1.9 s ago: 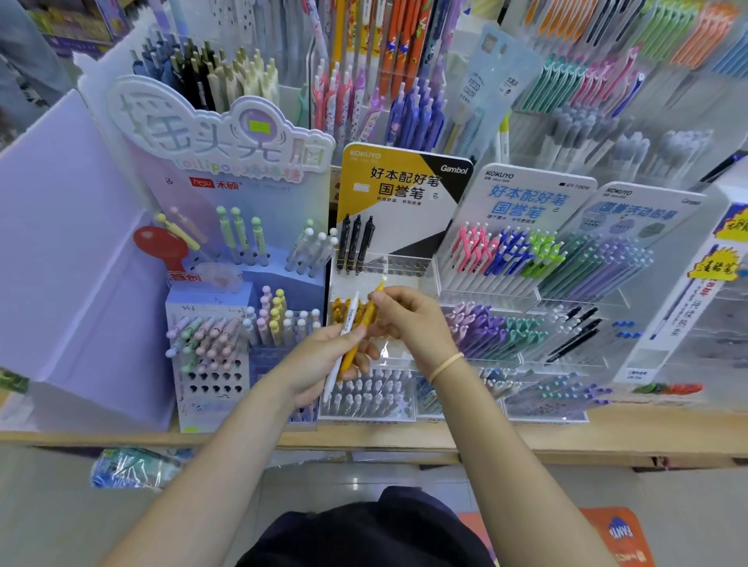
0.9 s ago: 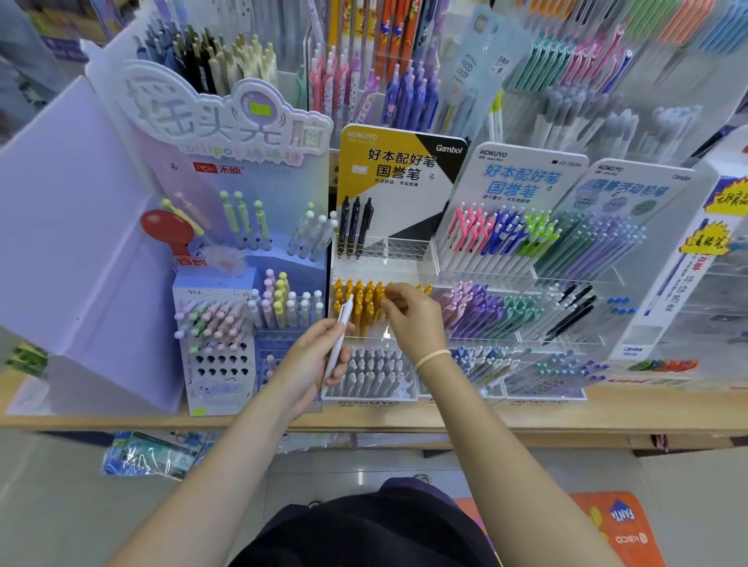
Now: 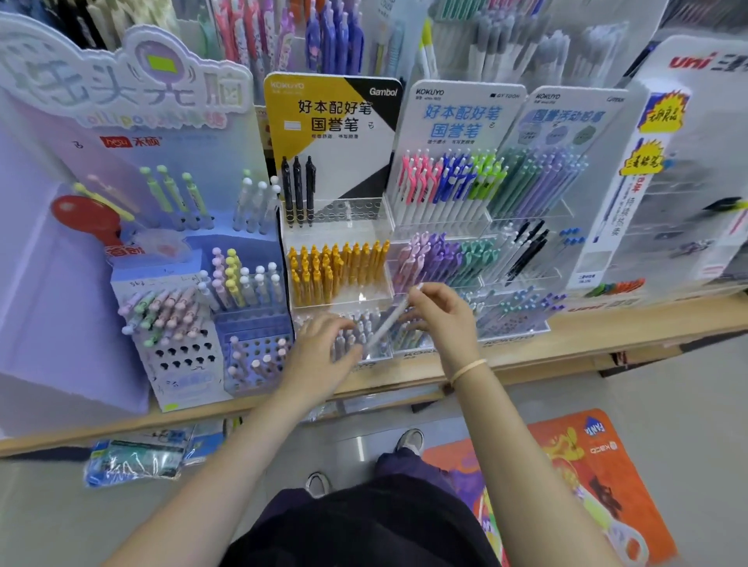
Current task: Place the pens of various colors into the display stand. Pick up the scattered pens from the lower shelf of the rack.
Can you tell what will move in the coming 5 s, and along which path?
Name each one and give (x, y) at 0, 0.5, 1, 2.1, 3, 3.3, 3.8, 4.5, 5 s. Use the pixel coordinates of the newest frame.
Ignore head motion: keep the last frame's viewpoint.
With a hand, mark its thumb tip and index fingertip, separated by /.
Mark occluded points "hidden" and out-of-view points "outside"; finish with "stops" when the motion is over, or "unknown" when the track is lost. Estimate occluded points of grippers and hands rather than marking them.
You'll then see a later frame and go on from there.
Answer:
bunch of assorted pens: hidden hidden hidden hidden hidden (632, 353) (632, 353) (632, 353) (616, 350)
left hand: (358, 344)/(354, 324) (360, 372)/(357, 328) (353, 366)/(345, 321) (349, 362)/(337, 320) (747, 442)/(700, 402) outside (648, 379)/(625, 364) (610, 351)/(597, 323) (599, 349)/(587, 340)
right hand: (414, 294)/(413, 299) (398, 322)/(400, 318) (393, 316)/(392, 312) (380, 327)/(378, 328) outside outside (650, 383)/(662, 376) (626, 357)/(630, 344) (622, 358)/(629, 346)

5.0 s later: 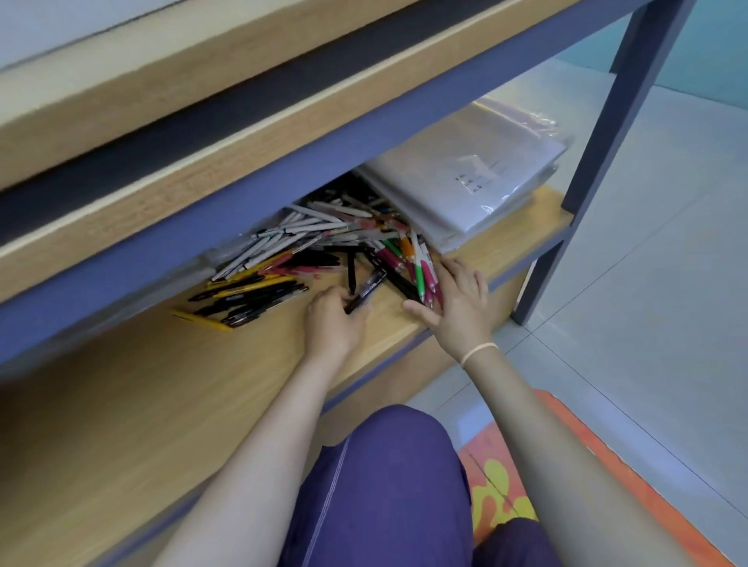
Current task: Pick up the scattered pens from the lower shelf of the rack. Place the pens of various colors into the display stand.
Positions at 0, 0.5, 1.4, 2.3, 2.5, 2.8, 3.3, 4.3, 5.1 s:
bunch of assorted pens: (369, 290) (364, 297) (416, 272) (405, 290) (404, 319) (422, 322) (528, 350) hidden hidden
pink and white pen: hidden hidden hidden hidden (427, 276) (451, 288) (661, 328) hidden hidden
green and white pen: (417, 269) (417, 269) (424, 261) (406, 283) (402, 311) (415, 310) (506, 345) hidden hidden
orange and white pen: (406, 247) (406, 247) (406, 247) (380, 244) (360, 256) (360, 256) (360, 256) hidden hidden
left hand: (368, 301)/(346, 292) (364, 299)/(365, 306) (413, 266)/(398, 268) (426, 291)/(429, 284) (435, 307)/(442, 305) (450, 329)/(454, 330) (577, 425)/(590, 416) unknown
right hand: (404, 297)/(436, 257) (407, 292)/(435, 260) (429, 277)/(434, 259) (425, 314)/(420, 281) (442, 322)/(425, 302) (479, 317)/(468, 306) (686, 286)/(692, 245) unknown

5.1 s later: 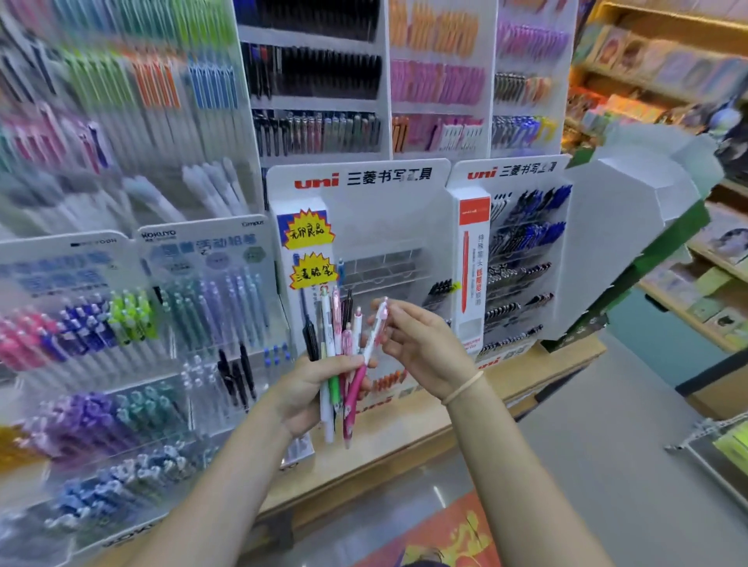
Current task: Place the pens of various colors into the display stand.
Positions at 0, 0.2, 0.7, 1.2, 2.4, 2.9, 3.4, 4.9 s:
bunch of assorted pens: (334, 357) (339, 331) (351, 310) (351, 298) (364, 301) (356, 295) (355, 299) (361, 294)
pink and white pen: (367, 357) (392, 296) (398, 220) (371, 264) (380, 260) stops
pink and white pen: hidden hidden hidden hidden (399, 274) (386, 247) (373, 264) hidden
pink and white pen: hidden hidden hidden hidden (384, 312) (377, 306) (376, 306) (388, 251)
pink and white pen: (337, 327) (339, 302) (352, 290) (348, 278) (365, 279) (356, 271) (357, 275) (375, 281)
green and white pen: (331, 353) (336, 325) (347, 305) (349, 293) (363, 296) (353, 289) (353, 293) (360, 290)
black pen: (312, 348) (320, 324) (337, 315) (338, 301) (353, 307) (346, 304) (341, 301) (351, 306)
left hand: (373, 364)/(377, 366) (373, 329)/(370, 319) (374, 301)/(363, 297) (376, 287)/(367, 286) (385, 289)/(382, 292) (377, 278)/(370, 282) (376, 283)/(370, 281) (377, 279)/(379, 293)
right hand: (389, 306)/(372, 305) (412, 257)/(403, 257) (412, 208)/(410, 202) (370, 256)/(367, 251) (408, 240)/(401, 237) (393, 238)/(386, 229) (377, 258)/(371, 251) (388, 247)/(386, 239)

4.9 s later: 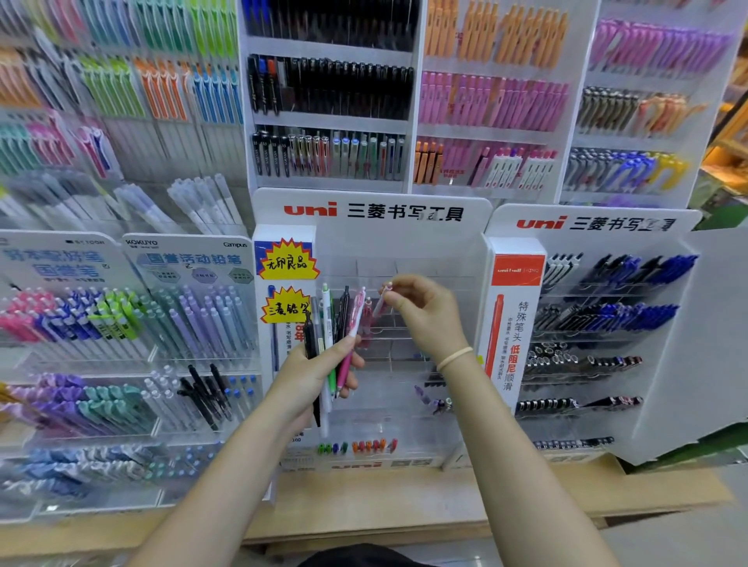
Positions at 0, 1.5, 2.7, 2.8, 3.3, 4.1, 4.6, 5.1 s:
bunch of assorted pens: (330, 351) (333, 344) (335, 359) (329, 363) (336, 387) (355, 369) stops
pink and white pen: (349, 339) (399, 290) (383, 313) stops
green and white pen: (330, 345) (334, 337) (341, 350) (337, 353) (347, 371) (436, 278) (403, 315) (402, 317)
black pen: (342, 321) (352, 324) (391, 342) (392, 354) (397, 351) (488, 295) (432, 304) (445, 337)
black pen: (312, 362) (318, 355) (321, 367) (316, 374) (322, 389) (347, 357) stops
left hand: (353, 337)/(356, 352) (356, 331)/(358, 344) (363, 344)/(369, 347) (357, 347)/(362, 352) (369, 372)/(375, 378) (389, 332)/(377, 362) (386, 328)/(380, 350) (392, 344)/(384, 355)
right hand: (386, 298)/(385, 288) (406, 273)/(408, 268) (405, 297)/(398, 306) (392, 301)/(385, 312) (366, 320)/(359, 327) (459, 263)/(460, 252) (402, 305)/(402, 297) (430, 293)/(424, 305)

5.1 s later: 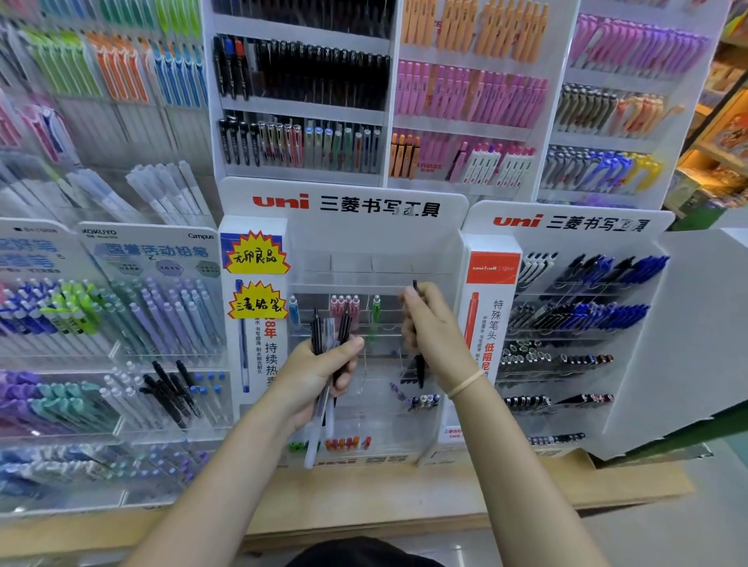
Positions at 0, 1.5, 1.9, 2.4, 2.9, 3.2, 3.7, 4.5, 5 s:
bunch of assorted pens: (326, 368) outside outside outside outside outside outside outside outside
black pen: (418, 336) hidden outside outside outside outside outside stops
black pen: (317, 353) outside outside outside outside outside outside outside outside
left hand: (364, 342)/(356, 354) outside outside outside outside outside outside outside outside
right hand: (404, 290)/(397, 303) outside outside outside outside outside outside outside outside

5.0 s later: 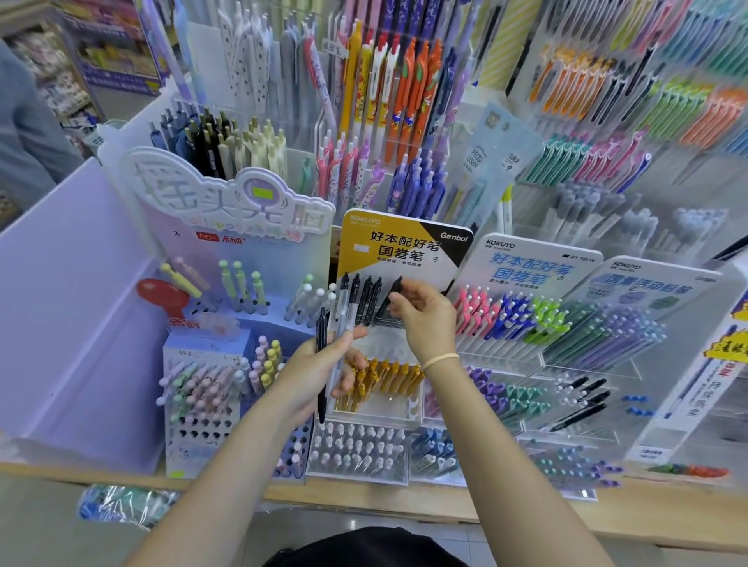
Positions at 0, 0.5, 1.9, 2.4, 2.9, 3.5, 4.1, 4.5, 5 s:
bunch of assorted pens: (331, 357) (338, 353) (670, 501) outside (406, 408) hidden hidden hidden hidden
black pen: (321, 365) (327, 362) (682, 528) outside (427, 415) (413, 299) (394, 298) (388, 301) (383, 308)
translucent white pen: hidden (351, 348) outside outside (498, 400) (450, 298) (423, 294) (424, 301) (453, 310)
translucent white pen: hidden hidden hidden hidden (410, 383) (345, 324) (350, 305) (339, 305) (384, 325)
left hand: (352, 332)/(367, 328) (359, 333)/(366, 339) (695, 513)/(683, 519) outside (420, 410)/(419, 428) (342, 343)/(355, 357) (345, 323)/(358, 337) (333, 326)/(347, 339) (381, 333)/(395, 346)
right hand: (394, 294)/(397, 286) (390, 296)/(390, 300) (746, 501)/(732, 514) outside (468, 385)/(465, 395) (432, 286)/(434, 284) (401, 286)/(404, 291) (402, 292)/(406, 286) (442, 304)/(435, 315)

